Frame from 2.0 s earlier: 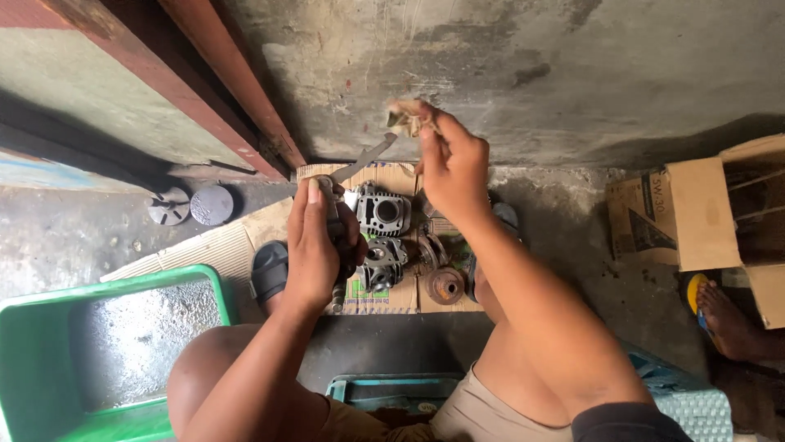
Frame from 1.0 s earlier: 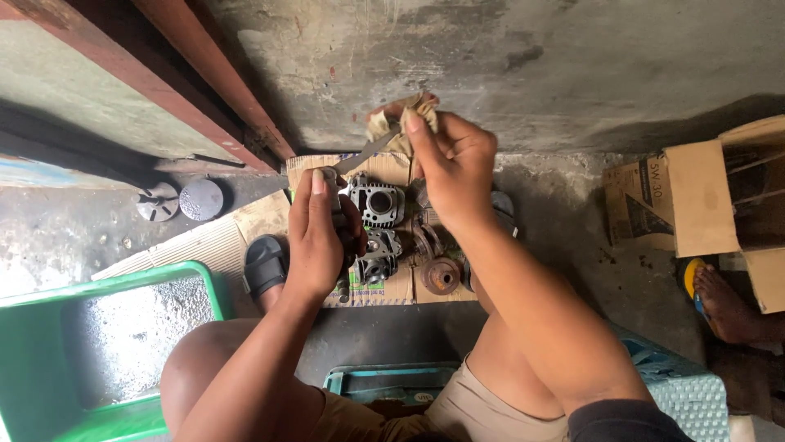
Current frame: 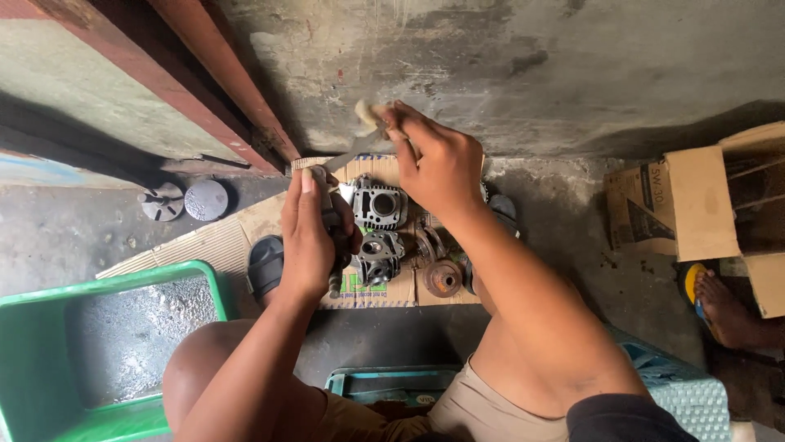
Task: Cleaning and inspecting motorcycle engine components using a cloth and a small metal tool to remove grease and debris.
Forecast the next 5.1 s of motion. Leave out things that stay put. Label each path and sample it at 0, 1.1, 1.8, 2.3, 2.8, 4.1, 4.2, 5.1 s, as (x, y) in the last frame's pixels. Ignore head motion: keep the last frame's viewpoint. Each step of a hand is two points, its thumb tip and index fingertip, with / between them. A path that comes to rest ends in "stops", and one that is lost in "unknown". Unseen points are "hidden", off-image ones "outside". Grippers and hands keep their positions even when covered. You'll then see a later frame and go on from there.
metal gear shift shaft with hooked lever: (328, 199) (338, 219) (331, 225) (336, 223) (335, 224) (336, 192) (336, 194) (344, 228)
greasy beige cloth: (373, 118) (333, 164) (325, 177) (331, 174) (323, 171) (366, 171) (372, 158) (354, 190)
left hand: (305, 178)/(335, 183) (295, 178)/(328, 164) (283, 177)/(317, 168) (291, 181)/(324, 167) (296, 173)/(324, 169) (314, 168)/(310, 156) (320, 163)/(315, 150) (324, 205)/(318, 183)
right hand: (397, 127)/(390, 125) (347, 191)/(340, 190) (342, 208)/(334, 216) (355, 202)/(343, 211) (356, 186)/(330, 187) (372, 155)/(371, 183) (384, 144)/(375, 167) (335, 187)/(343, 204)

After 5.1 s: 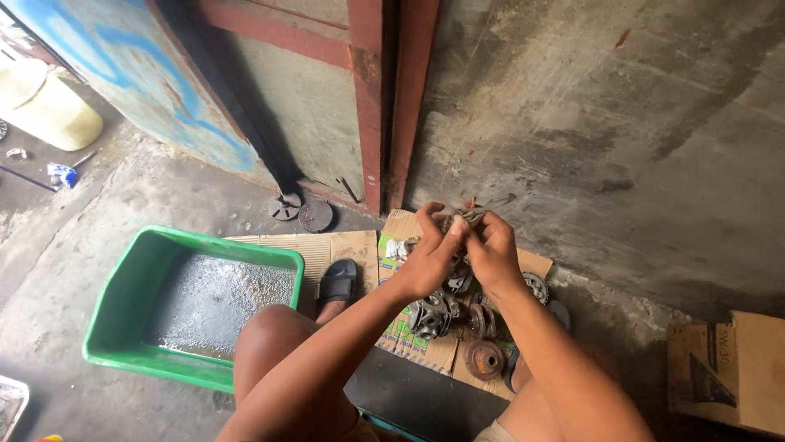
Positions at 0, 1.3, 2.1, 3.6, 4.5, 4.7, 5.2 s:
metal gear shift shaft with hooked lever: (459, 239) (424, 319) (372, 359) (389, 320) (380, 318) (367, 320) (380, 313)
greasy beige cloth: (470, 220) (453, 286) (391, 292) (401, 279) (401, 270) (386, 275) (397, 277)
left hand: (459, 213)/(447, 206) (435, 335)/(427, 287) (381, 378)/(369, 304) (399, 335)/(384, 281) (380, 323)/(378, 288) (373, 314)/(377, 281) (384, 312)/(387, 281)
right hand: (459, 213)/(456, 228) (448, 296)/(441, 297) (387, 308)/(390, 299) (425, 312)/(409, 295) (423, 280)/(410, 275) (394, 299)/(377, 299) (419, 286)/(402, 278)

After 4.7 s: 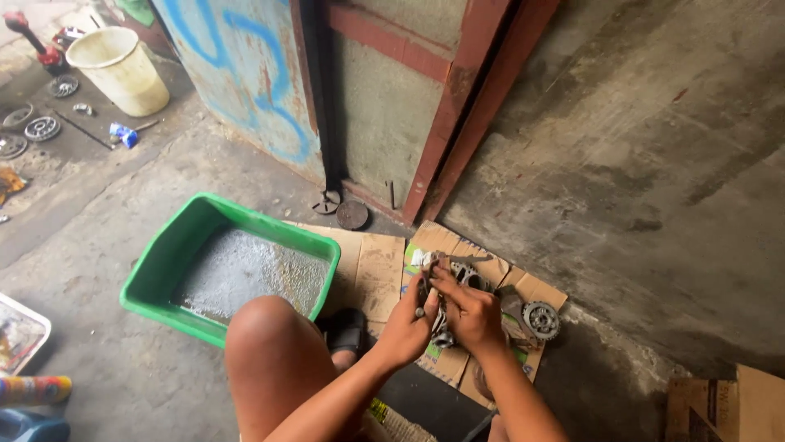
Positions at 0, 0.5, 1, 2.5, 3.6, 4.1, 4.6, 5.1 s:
metal gear shift shaft with hooked lever: (426, 292) (436, 289) (444, 291) (554, 248) (548, 244) (534, 239) (546, 241) (539, 256)
greasy beige cloth: (438, 263) (449, 265) (456, 271) (592, 217) (605, 226) (653, 217) (559, 236) (547, 240)
left hand: (436, 285)/(436, 262) (446, 285)/(442, 265) (453, 289)/(452, 265) (560, 248)/(558, 219) (551, 252)/(546, 219) (534, 236)/(528, 214) (535, 236)/(543, 215) (550, 265)/(534, 222)
right hand: (442, 286)/(427, 282) (466, 277)/(454, 267) (477, 283)/(463, 281) (598, 235)/(584, 228) (621, 219)/(612, 228) (680, 217)/(668, 220) (547, 235)/(551, 234) (529, 235)/(544, 260)

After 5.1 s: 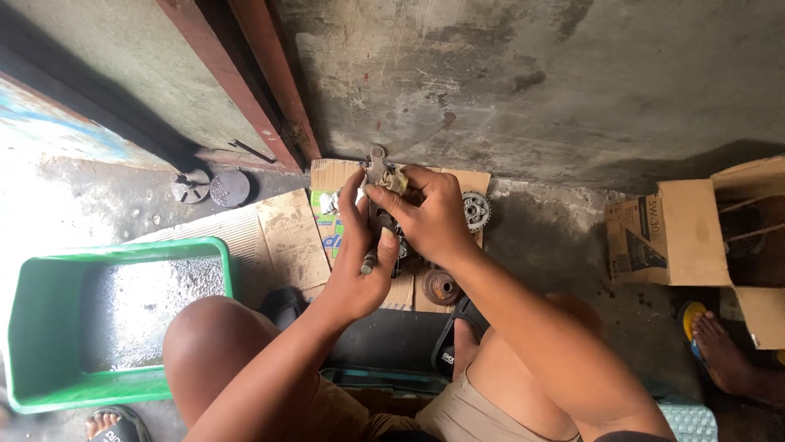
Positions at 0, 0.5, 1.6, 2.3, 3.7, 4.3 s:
metal gear shift shaft with hooked lever: (378, 216) (381, 206) (358, 203) (358, 204) (352, 212) (346, 217)
greasy beige cloth: (389, 182) (401, 169) (363, 179) (373, 185) (359, 191) (372, 187)
left hand: (389, 228)/(363, 167) (385, 220)/(364, 169) (359, 214)/(353, 158) (354, 218)/(351, 161) (311, 192)/(346, 158) (295, 186)/(353, 165)
right hand: (364, 186)/(396, 209) (387, 167)/(388, 151) (369, 200)/(367, 189) (371, 193)/(369, 182) (371, 205)/(358, 198) (361, 215)/(360, 209)

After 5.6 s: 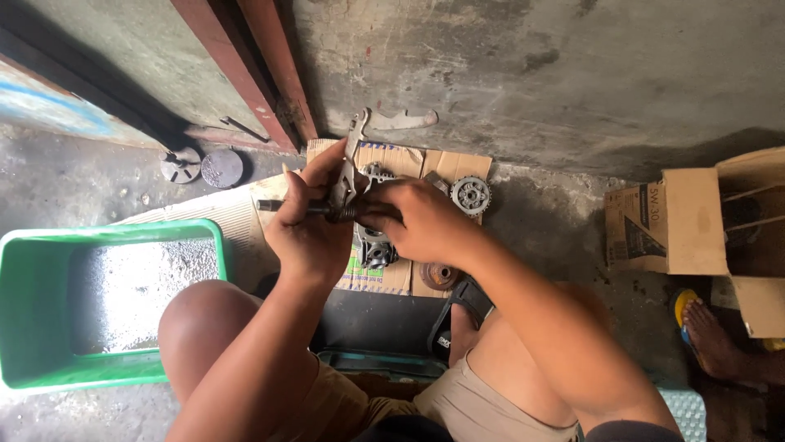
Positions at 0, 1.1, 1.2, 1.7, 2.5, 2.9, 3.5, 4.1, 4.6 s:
metal gear shift shaft with hooked lever: (342, 206) (343, 203) (341, 202) (333, 186) (331, 182) (329, 189) (337, 200) (313, 186) (320, 192)
greasy beige cloth: (372, 206) (372, 207) (377, 203) (393, 191) (414, 175) (409, 182) (401, 183) (393, 185) (405, 185)
left hand: (283, 172)/(343, 142) (367, 224)/(353, 178) (375, 234)/(343, 189) (363, 178)/(349, 212) (320, 163)/(330, 207) (321, 167)/(335, 217) (360, 186)/(360, 229) (329, 169)/(326, 213) (331, 174)/(338, 225)
right hand: (364, 217)/(362, 211) (361, 219)/(376, 227) (369, 206)/(370, 214) (397, 184)/(381, 186) (420, 181)/(422, 168) (415, 190)/(421, 182) (396, 200)/(383, 199) (403, 183)/(399, 183) (403, 193)/(410, 182)

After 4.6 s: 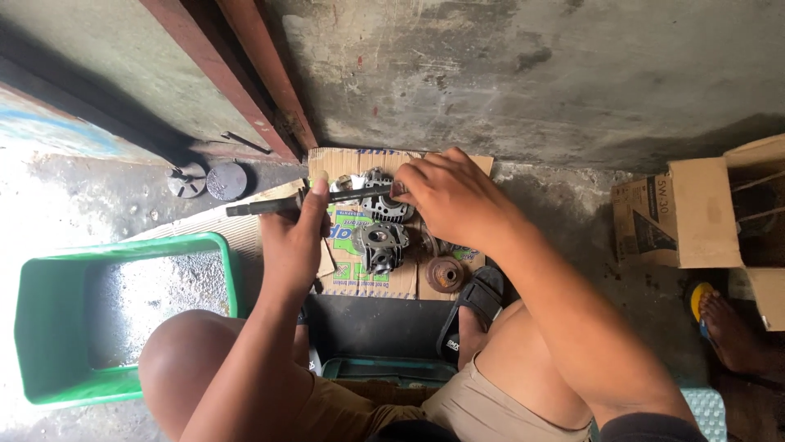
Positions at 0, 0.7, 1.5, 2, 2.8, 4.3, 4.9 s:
metal gear shift shaft with hooked lever: (313, 200) (308, 190) (338, 210) (311, 189) (358, 187) (368, 265) (364, 264)
greasy beige cloth: (399, 189) (402, 179) (410, 177) (415, 176) (403, 162) (471, 146) (411, 200)
left hand: (323, 182)/(332, 233) (312, 168)/(319, 217) (365, 193)/(360, 237) (305, 174)/(313, 217) (355, 190)/(318, 197) (375, 211)/(388, 259) (364, 203)/(381, 245)
right hand: (396, 198)/(403, 186) (409, 185)/(411, 175) (383, 210)/(381, 216) (425, 184)/(418, 181) (405, 159)/(407, 158) (511, 116)/(470, 130) (404, 190)/(384, 187)

